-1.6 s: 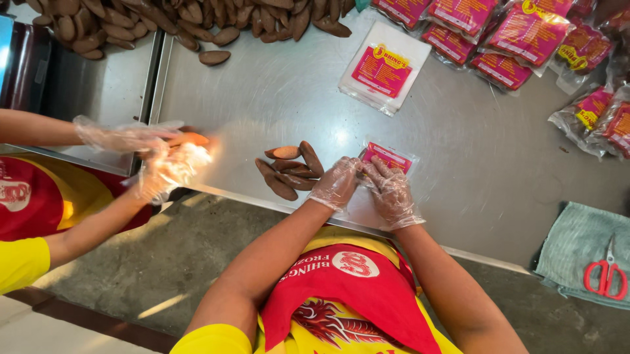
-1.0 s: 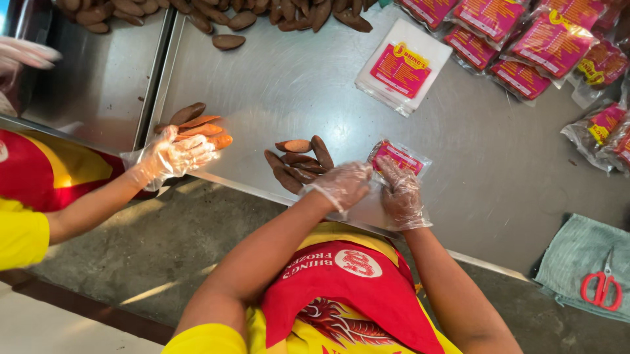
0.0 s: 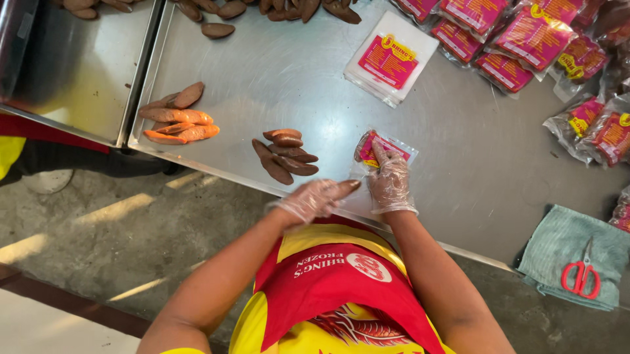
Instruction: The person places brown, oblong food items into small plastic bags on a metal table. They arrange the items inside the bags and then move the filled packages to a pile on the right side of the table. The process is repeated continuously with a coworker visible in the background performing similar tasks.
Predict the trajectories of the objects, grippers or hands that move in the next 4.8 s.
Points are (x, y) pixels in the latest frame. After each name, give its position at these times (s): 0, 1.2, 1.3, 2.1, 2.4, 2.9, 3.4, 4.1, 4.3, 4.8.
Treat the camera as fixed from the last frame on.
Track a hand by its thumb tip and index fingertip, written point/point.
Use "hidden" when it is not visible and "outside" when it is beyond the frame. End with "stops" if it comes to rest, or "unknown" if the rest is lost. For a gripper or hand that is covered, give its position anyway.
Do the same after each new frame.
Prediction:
plastic bag with pink and yellow label: (384, 155) (382, 160) (388, 161) (391, 160) (394, 159) (393, 157) (394, 157) (378, 158) (380, 157) (387, 172)
brown oblong food slice: (298, 167) (303, 172) (312, 174) (358, 171) (363, 171) (356, 184) (359, 194) hidden hidden hidden
left hand: (334, 204)/(348, 186) (303, 171)/(308, 165) (311, 174)/(314, 163) (365, 171)/(364, 168) (374, 171)/(368, 171) (357, 192)/(341, 166) (356, 199)/(353, 192) (375, 191)/(375, 187) (374, 182)/(373, 179) (287, 164)/(293, 150)
right hand: (374, 171)/(376, 142) (380, 186)/(371, 163) (384, 189)/(375, 163) (384, 187)/(376, 163) (386, 186)/(379, 162) (390, 184)/(385, 156) (391, 175)/(392, 150) (377, 198)/(377, 171) (377, 199)/(376, 175) (403, 184)/(400, 176)

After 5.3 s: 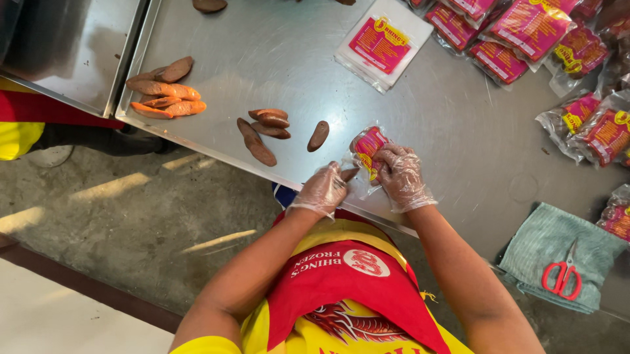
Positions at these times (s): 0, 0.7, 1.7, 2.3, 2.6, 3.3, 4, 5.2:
plastic bag with pink and yellow label: (372, 153) (379, 151) (364, 151) (375, 154) (380, 156) (395, 155) (392, 151) (397, 156)
brown oblong food slice: (318, 136) (318, 136) (318, 136) (318, 136) (318, 136) (318, 136) (339, 181) hidden
brown oblong food slice: (274, 122) (274, 122) (274, 122) (276, 112) (332, 180) hidden hidden hidden
left hand: (347, 186)/(339, 176) (353, 179)/(350, 180) (338, 156)/(339, 157) (280, 157)/(291, 118) (331, 187)/(322, 183) (349, 163)/(352, 162) (338, 190)/(342, 185) (362, 164)/(367, 166)
right hand: (382, 165)/(377, 157) (355, 163)/(341, 146) (360, 138)/(353, 132) (363, 179)/(378, 154) (365, 182)/(368, 172) (368, 183)/(373, 167) (364, 169)/(366, 154) (364, 174)/(365, 160)

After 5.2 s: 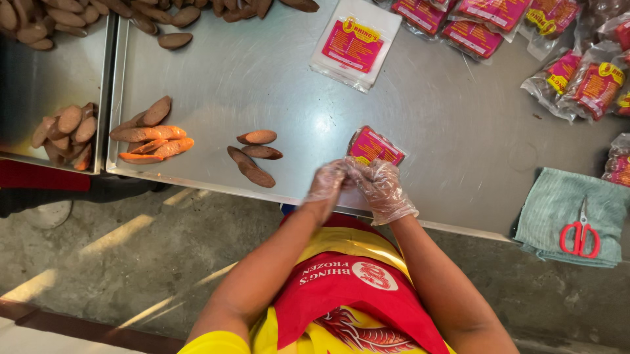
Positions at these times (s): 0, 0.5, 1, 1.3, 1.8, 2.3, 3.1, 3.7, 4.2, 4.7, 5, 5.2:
plastic bag with pink and yellow label: (374, 150) (373, 161) (390, 170) (396, 174) (371, 181) (371, 181) (371, 181) (371, 181) (353, 152) (375, 158) (385, 156) (381, 155)
brown and orange food slice: (257, 137) (266, 140) (288, 143) (298, 153) (343, 169) (353, 180) (332, 182) (340, 183) (330, 179) hidden hidden hidden
brown oblong food slice: hidden hidden hidden (299, 146) (329, 153) (330, 159) (312, 162) (296, 152) (303, 159) stops
left hand: (348, 164)/(354, 164) (267, 184)/(266, 156) (297, 163)/(286, 163) (298, 156)/(300, 155) (334, 171)/(332, 167) (334, 181)/(333, 180) (316, 180)/(307, 192) (293, 168)/(289, 138) (318, 184)/(322, 175) (353, 186)/(347, 184) (373, 183)/(372, 180) (376, 179)/(378, 174)
right hand: (351, 174)/(349, 160) (373, 186)/(375, 157) (389, 195)/(406, 168) (396, 197)/(413, 173) (341, 206)/(372, 179) (331, 190)/(337, 178) (313, 195)/(321, 188) (330, 179)/(324, 183) (324, 187)/(348, 164) (372, 189)/(377, 185) stops

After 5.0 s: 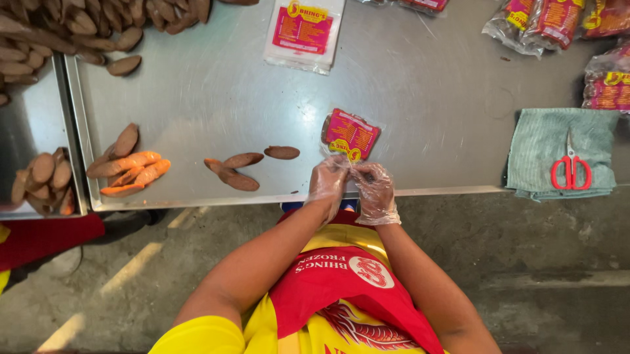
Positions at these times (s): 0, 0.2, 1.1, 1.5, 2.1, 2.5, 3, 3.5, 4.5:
plastic bag with pink and yellow label: (350, 138) (347, 137) (342, 127) (348, 138) (336, 134) (326, 133) (328, 134) (334, 129) (349, 132)
brown oblong food slice: (282, 152) (282, 152) (331, 172) hidden hidden hidden hidden hidden hidden
brown oblong food slice: (243, 160) (243, 160) (243, 160) (243, 160) (247, 159) (325, 182) hidden hidden hidden
brown food slice with orange tip: (217, 166) (217, 166) (217, 166) (217, 166) (217, 166) (217, 166) (217, 166) (249, 160) hidden
left hand: (348, 166)/(347, 164) (350, 162)/(352, 156) (321, 177)/(330, 178) (349, 163)/(356, 166) (247, 181)/(251, 152) (305, 184)/(312, 187) (315, 175)/(313, 164) (251, 182)/(263, 176) (336, 162)/(339, 154)
right hand: (351, 175)/(354, 172) (350, 173)/(353, 171) (348, 162)/(348, 146) (349, 175)/(347, 164) (337, 167)/(348, 143) (330, 166)/(326, 150) (335, 164)/(331, 153) (337, 155)/(336, 132) (335, 163)/(329, 154)

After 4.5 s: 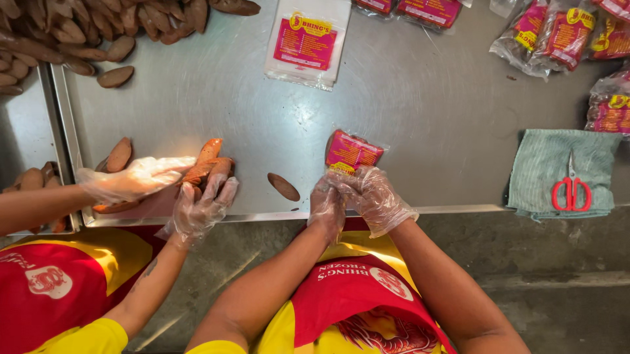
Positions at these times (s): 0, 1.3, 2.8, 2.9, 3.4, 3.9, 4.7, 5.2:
plastic bag with pink and yellow label: (352, 155) (334, 148) (356, 155) (358, 154) (359, 154) (356, 153) (357, 152) (344, 151)
brown oblong food slice: (283, 187) (285, 191) (331, 200) (337, 202) hidden hidden hidden hidden
left hand: (335, 178)/(338, 169) (286, 195)/(285, 192) (326, 205)/(324, 194) (329, 209)/(327, 207) (349, 189)/(356, 181) (353, 174)/(357, 177) (341, 171)/(354, 151) (314, 169)/(333, 147)
right hand: (338, 187)/(331, 177) (336, 185)/(334, 155) (358, 190)/(361, 163) (364, 187)/(372, 161) (363, 192)/(361, 176) (362, 193)/(359, 179) (357, 180)/(361, 151) (363, 182)/(360, 156)

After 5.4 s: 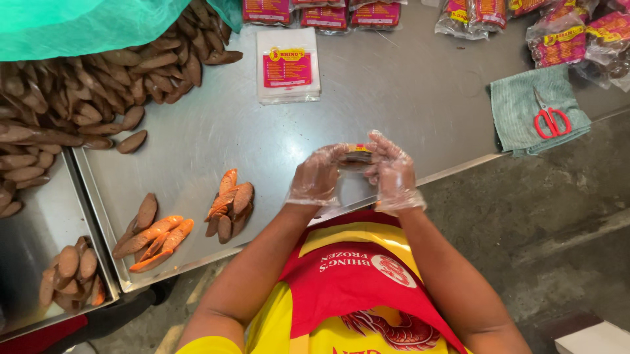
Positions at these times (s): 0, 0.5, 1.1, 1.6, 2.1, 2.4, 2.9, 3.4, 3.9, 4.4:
plastic bag with pink and yellow label: (356, 156) (364, 163) (401, 128) (468, 128) (436, 124) (427, 117) (423, 136) (446, 120) (420, 82) outside
left hand: (333, 160)/(344, 147) (327, 144)/(329, 143) (397, 103)/(402, 101) (465, 111)/(461, 97) (420, 97)/(430, 100) (426, 128)/(423, 122) (403, 115)/(393, 129) (441, 131)/(435, 104) (424, 68)/(407, 65) outside
right hand: (374, 161)/(371, 135) (385, 149)/(378, 133) (434, 103)/(406, 99) (466, 110)/(439, 134) (433, 104)/(434, 102) (442, 130)/(441, 125) (439, 119)/(423, 111) (450, 132)/(442, 113) (447, 71)/(428, 75) (395, 84)/(389, 75)

